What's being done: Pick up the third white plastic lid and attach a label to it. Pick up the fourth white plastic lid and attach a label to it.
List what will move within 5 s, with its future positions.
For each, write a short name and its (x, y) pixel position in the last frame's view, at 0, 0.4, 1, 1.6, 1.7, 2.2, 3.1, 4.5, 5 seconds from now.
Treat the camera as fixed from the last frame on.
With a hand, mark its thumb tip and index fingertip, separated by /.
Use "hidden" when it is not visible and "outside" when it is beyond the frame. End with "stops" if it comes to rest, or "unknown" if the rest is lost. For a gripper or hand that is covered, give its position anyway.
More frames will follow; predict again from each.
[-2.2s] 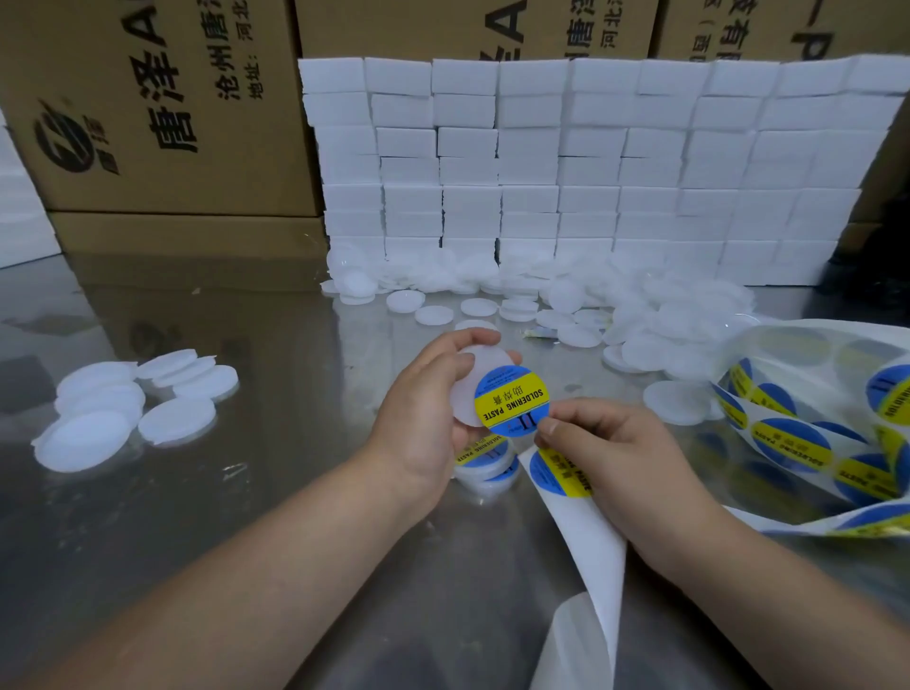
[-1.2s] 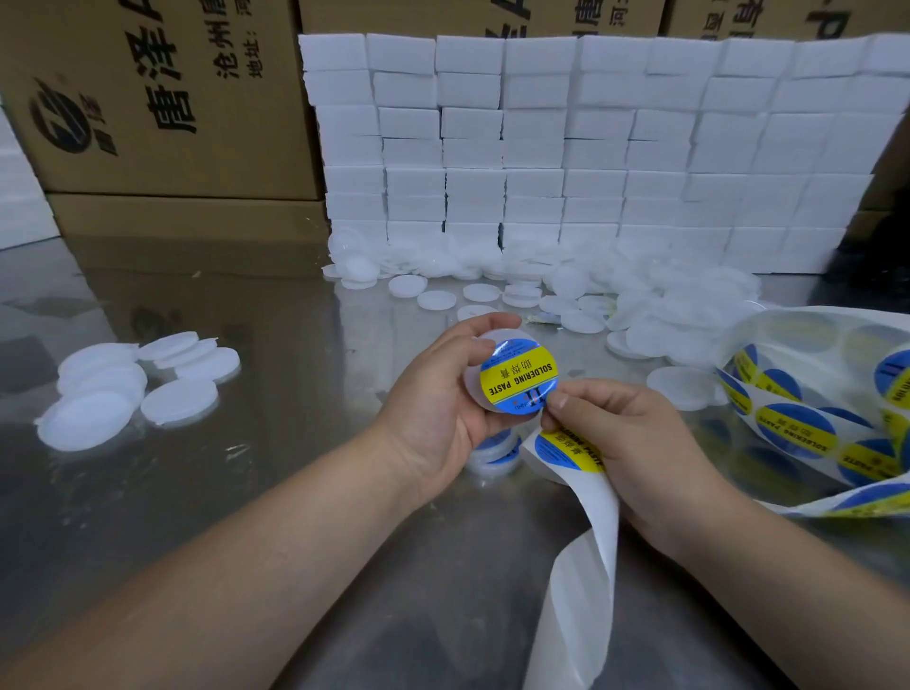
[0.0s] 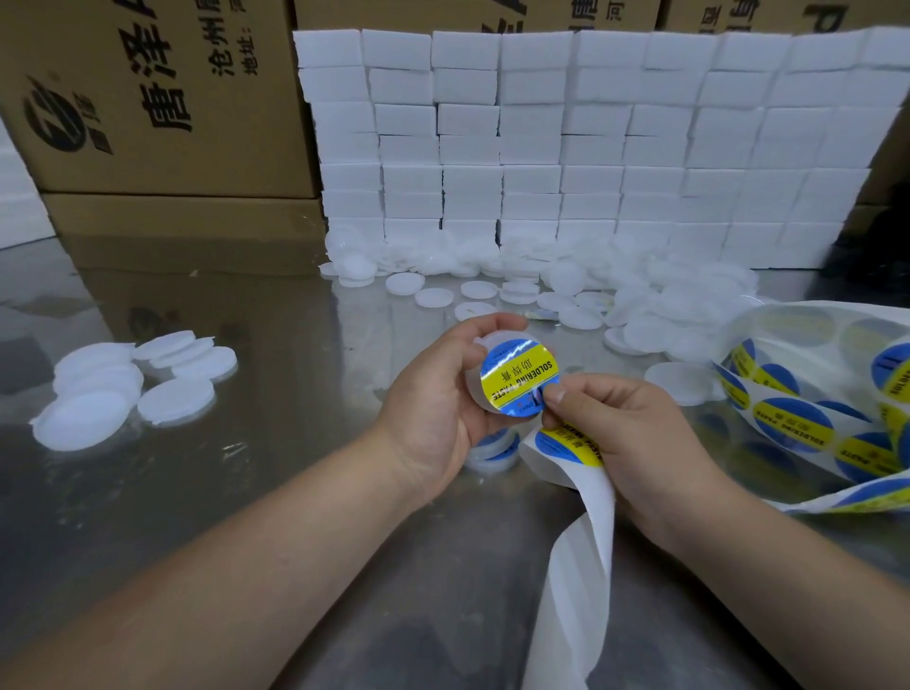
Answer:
white plastic lid: (503, 370) (500, 367) (514, 376) (519, 380) (519, 380) (524, 382) (526, 392) hidden (430, 405)
round blue and yellow label: (519, 377) (531, 384) (530, 385) (529, 383) (529, 383) (531, 383) (529, 388) hidden (431, 399)
round blue and yellow label: (567, 445) (570, 444) (570, 443) (571, 444) (571, 444) (571, 443) (554, 461) (533, 354) (543, 365)
long white backing strip of labels: (591, 492) (595, 490) (593, 491) (592, 493) (592, 493) (590, 490) (572, 509) (510, 422) (529, 441)
left hand: (494, 347)/(531, 327) (488, 346)/(528, 323) (551, 369)/(553, 337) (538, 360)/(558, 340) (538, 359)/(558, 339) (540, 361)/(570, 338) (518, 338)/(529, 377) (496, 342)/(500, 327) (525, 372)/(529, 351)
right hand: (535, 386)/(542, 425) (538, 391)/(541, 413) (535, 378)/(544, 417) (543, 383)/(544, 423) (539, 378)/(547, 422) (537, 375)/(541, 416) (530, 387)/(529, 420) (536, 379)/(543, 366) (542, 392)/(527, 370)

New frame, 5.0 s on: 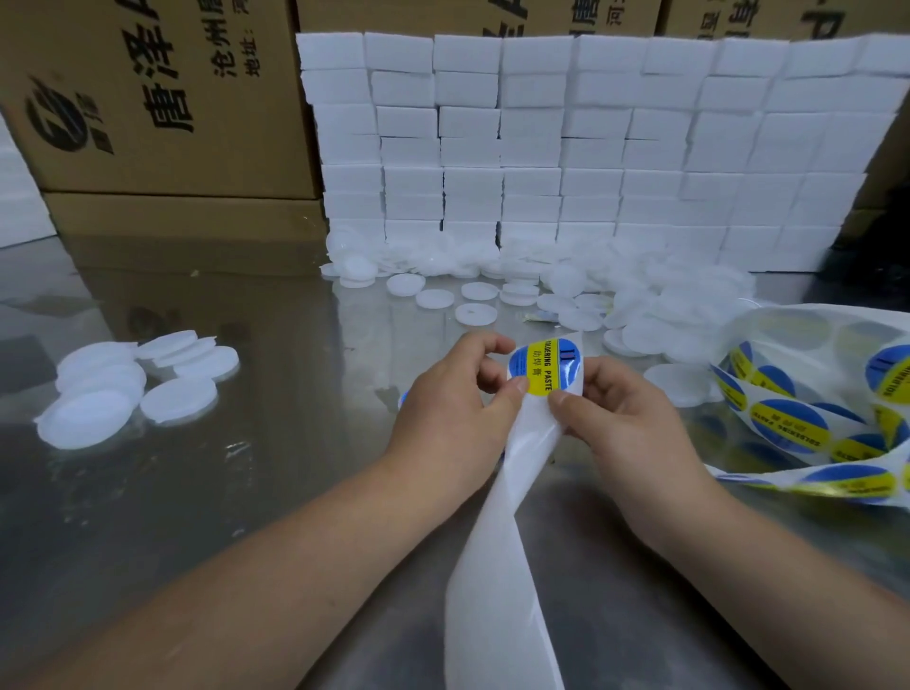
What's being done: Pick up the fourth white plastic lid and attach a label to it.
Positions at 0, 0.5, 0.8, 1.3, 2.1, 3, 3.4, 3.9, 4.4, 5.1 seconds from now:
white plastic lid: (476, 314) (476, 314) (476, 314) (487, 309) (442, 288) hidden hidden (488, 396) (488, 387) (495, 398)
round blue and yellow label: (543, 366) (549, 386) (552, 399) (550, 408) (549, 407) (534, 391) (525, 381) (520, 386) (524, 382) (533, 390)
long white backing strip of labels: (529, 441) (550, 462) (563, 471) (567, 474) (567, 476) (555, 476) (552, 470) (554, 465) stops
left hand: (525, 372)/(529, 352) (532, 395)/(531, 369) (481, 314)/(485, 286) (489, 317)/(472, 312) (420, 278)/(440, 280) (527, 395)/(531, 363) (523, 387)/(530, 346) (541, 398)/(536, 374) (533, 388)/(533, 388) (550, 403)/(543, 403)
right hand: (542, 392)/(527, 371) (545, 398)/(532, 369) (551, 409)/(535, 369) (542, 417)/(533, 366) (543, 415)/(534, 370) (529, 397)/(513, 393) (528, 430)/(502, 389) (525, 404)/(545, 358) (541, 416)/(556, 319) (539, 402)/(559, 319)

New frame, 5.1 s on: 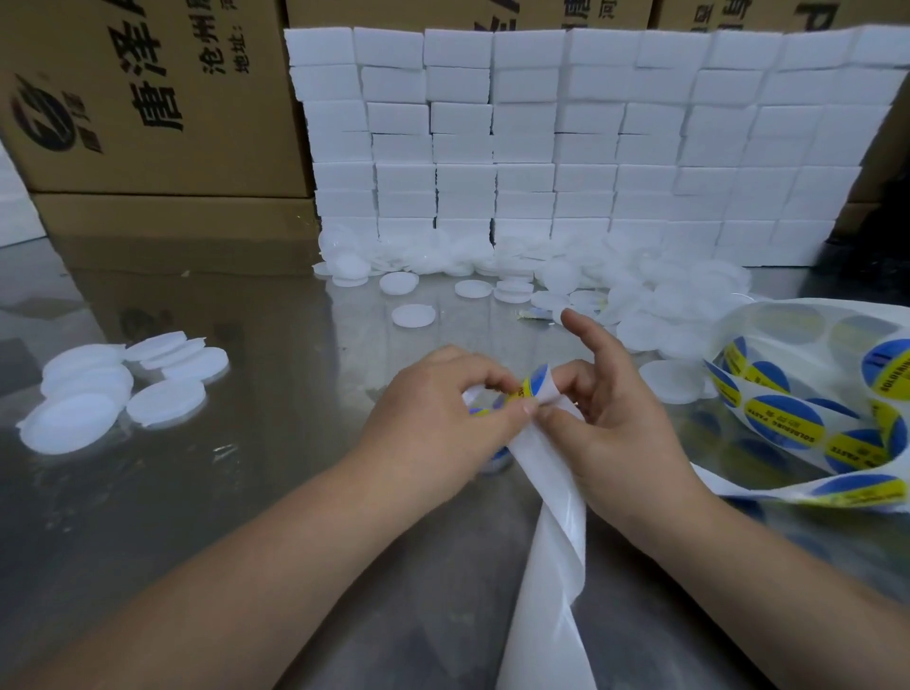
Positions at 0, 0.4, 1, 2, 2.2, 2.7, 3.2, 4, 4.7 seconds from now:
white plastic lid: (476, 398) (435, 363) (433, 358) (444, 352) (465, 361) (485, 376) (485, 380) (452, 353) (507, 400)
round blue and yellow label: (523, 388) (505, 364) (517, 358) (513, 366) (497, 374) (495, 379) (492, 383) (452, 351) (508, 399)
long white backing strip of labels: (545, 462) (539, 442) (560, 464) (571, 458) (544, 463) (545, 472) (543, 474) (545, 465) (552, 488)
left hand: (541, 401)/(533, 402) (484, 345)/(490, 363) (497, 340)/(480, 351) (441, 316)/(476, 300) (468, 331)/(500, 308) (499, 361)/(522, 334) (515, 366)/(528, 335) (469, 317)/(467, 292) (500, 364)/(511, 369)
right hand: (530, 401)/(549, 316) (542, 403)/(550, 313) (563, 411)/(531, 415) (537, 388)/(525, 391) (539, 412)/(506, 397) (519, 414)/(487, 404) (517, 420)/(488, 410) (535, 392)/(517, 396) (518, 394)/(523, 439)

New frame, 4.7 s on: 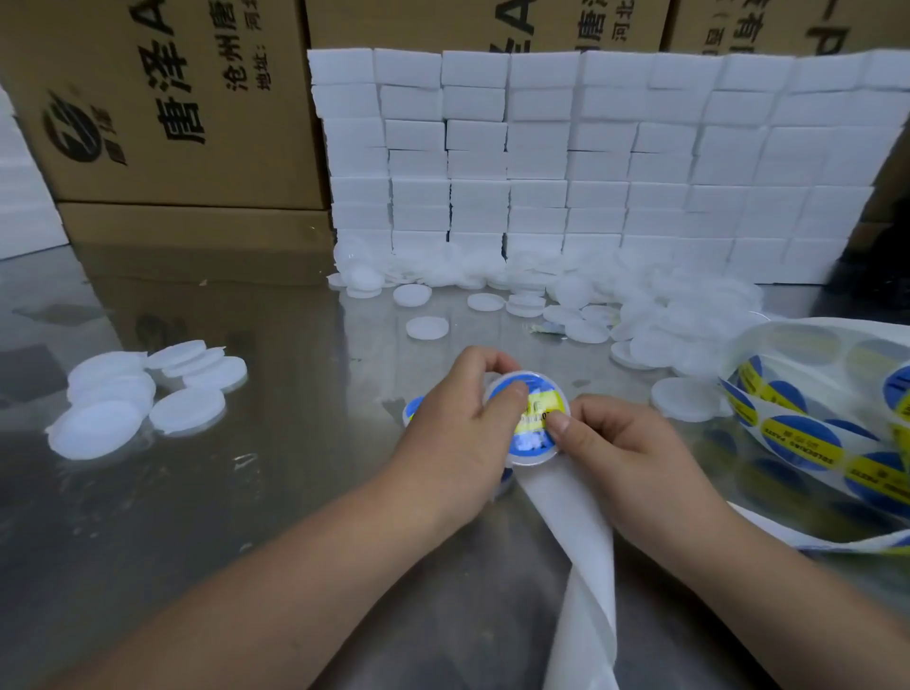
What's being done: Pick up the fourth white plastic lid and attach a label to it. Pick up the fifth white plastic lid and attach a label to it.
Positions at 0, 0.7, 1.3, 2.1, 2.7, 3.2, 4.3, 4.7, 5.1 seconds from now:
white plastic lid: (528, 417) (535, 413) (535, 418) (473, 415) (489, 428) (478, 426) stops
white plastic lid: (427, 327) (427, 327) (427, 327) (427, 327) (427, 327) hidden (466, 280) hidden hidden
round blue and yellow label: (529, 415) (535, 411) (535, 416) (476, 412) (491, 426) (477, 424) stops
long white backing strip of labels: (570, 505) (573, 500) (576, 509) (558, 477) (568, 485) (551, 485) (551, 480) (554, 476) (565, 487)
left hand: (519, 380)/(530, 385) (540, 383)/(544, 395) (532, 379)/(549, 391) (453, 388)/(443, 417) (485, 385)/(490, 384) (473, 329)/(468, 282) (476, 274)/(459, 293) (510, 306)/(535, 304) (541, 392)/(530, 356)
right hand: (537, 410)/(541, 455) (549, 396)/(558, 453) (553, 389)/(559, 456) (562, 417)/(544, 408) (558, 443)/(552, 381) (552, 456)/(516, 421) (550, 462)/(508, 429) (547, 446)/(510, 381) (549, 442)/(515, 400)

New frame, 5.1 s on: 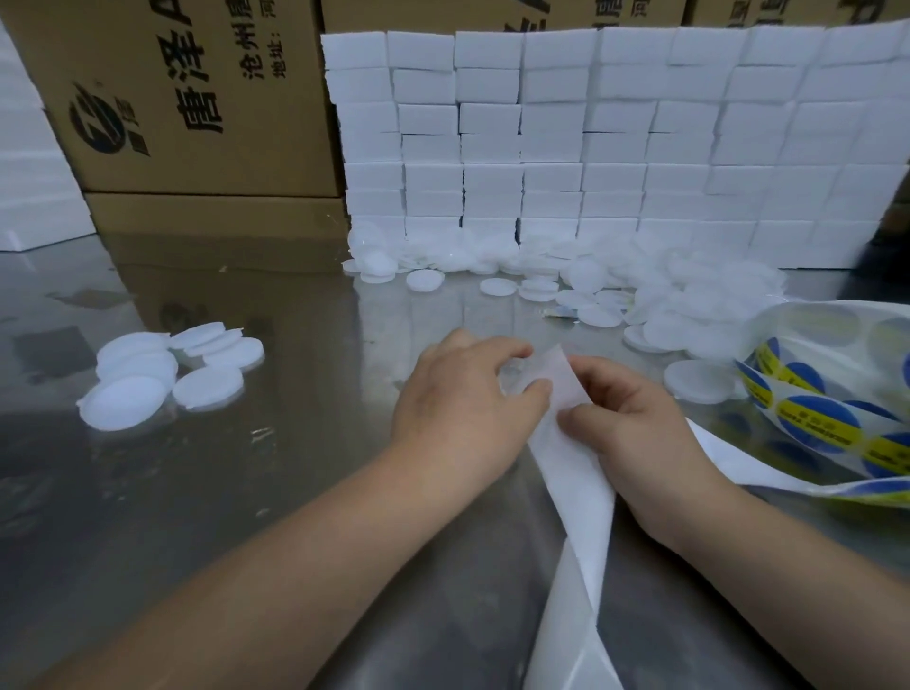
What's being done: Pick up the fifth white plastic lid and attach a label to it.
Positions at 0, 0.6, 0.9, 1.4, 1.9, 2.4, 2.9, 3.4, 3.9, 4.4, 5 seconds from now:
round blue and yellow label: hidden hidden hidden hidden hidden (579, 374) (558, 380) (554, 375) (478, 326) (514, 325) (565, 362)
long white backing strip of labels: (572, 462) (571, 485) (581, 481) (584, 464) (580, 471) (581, 469) (577, 474) (573, 470) (558, 451) (585, 472) (620, 449)
left hand: (549, 369)/(540, 334) (539, 383)/(549, 350) (553, 401)/(571, 353) (549, 379)/(548, 339) (557, 393)/(561, 365) (558, 393)/(575, 380) (549, 389)/(567, 360) (554, 378)/(555, 389) (452, 308)/(460, 364) (485, 305)/(464, 386) (548, 371)/(492, 401)
right hand: (558, 419)/(523, 375) (541, 428)/(505, 383) (537, 403)/(550, 398) (555, 414)/(529, 377) (540, 390)/(518, 394) (542, 385)/(576, 423) (539, 397)/(516, 405) (545, 405)/(508, 403) (548, 397)/(556, 335) (589, 405)/(540, 416) (594, 336)/(572, 376)

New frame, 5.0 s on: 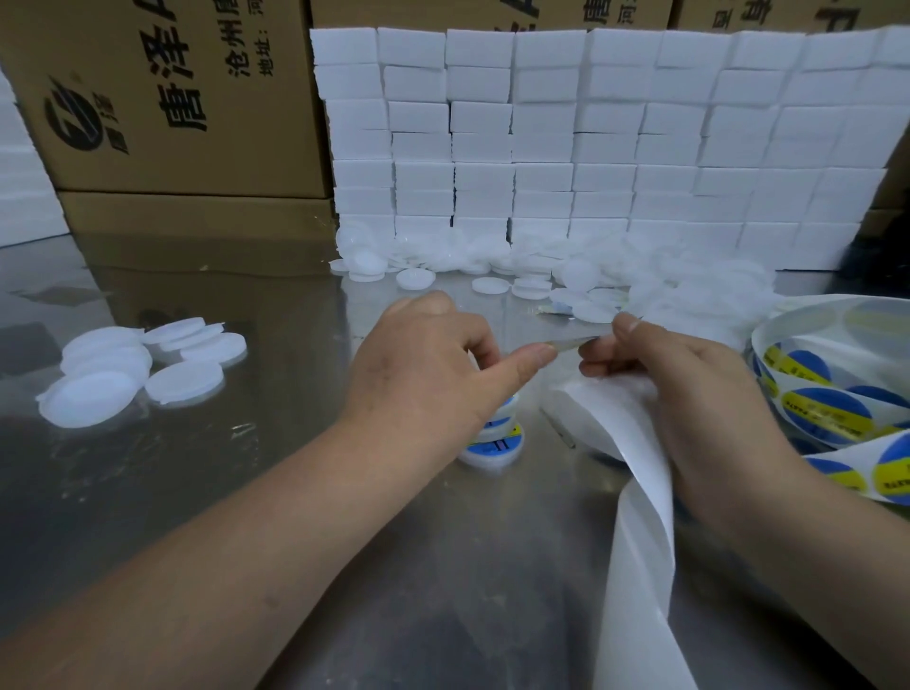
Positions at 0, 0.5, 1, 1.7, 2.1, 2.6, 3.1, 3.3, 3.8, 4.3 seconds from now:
white plastic lid: hidden hidden (476, 340) (500, 367) (499, 365) (501, 364) (504, 364) (503, 363) (525, 382) (478, 390)
round blue and yellow label: (572, 343) (580, 332) (540, 353) (507, 363) (507, 366) (503, 364) (505, 364) (504, 363) (525, 379) (479, 388)
long white backing strip of labels: (631, 434) (636, 435) (612, 454) (599, 471) (598, 472) (596, 471) (596, 471) (596, 472) (595, 481) (572, 460)
left hand: (555, 351)/(494, 386) (500, 358)/(467, 347) (452, 289)/(445, 251) (481, 338)/(521, 318) (513, 338)/(528, 310) (514, 342)/(535, 311) (516, 335)/(549, 315) (517, 328)/(551, 314) (525, 327)/(553, 326) (453, 332)/(466, 362)
right hand: (601, 316)/(578, 358) (600, 338)/(587, 356) (565, 362)/(560, 377) (537, 392)/(515, 381) (534, 393)/(514, 382) (530, 404)/(508, 388) (533, 396)/(511, 384) (537, 391)/(517, 390) (532, 378)/(556, 416) (555, 369)/(545, 367)

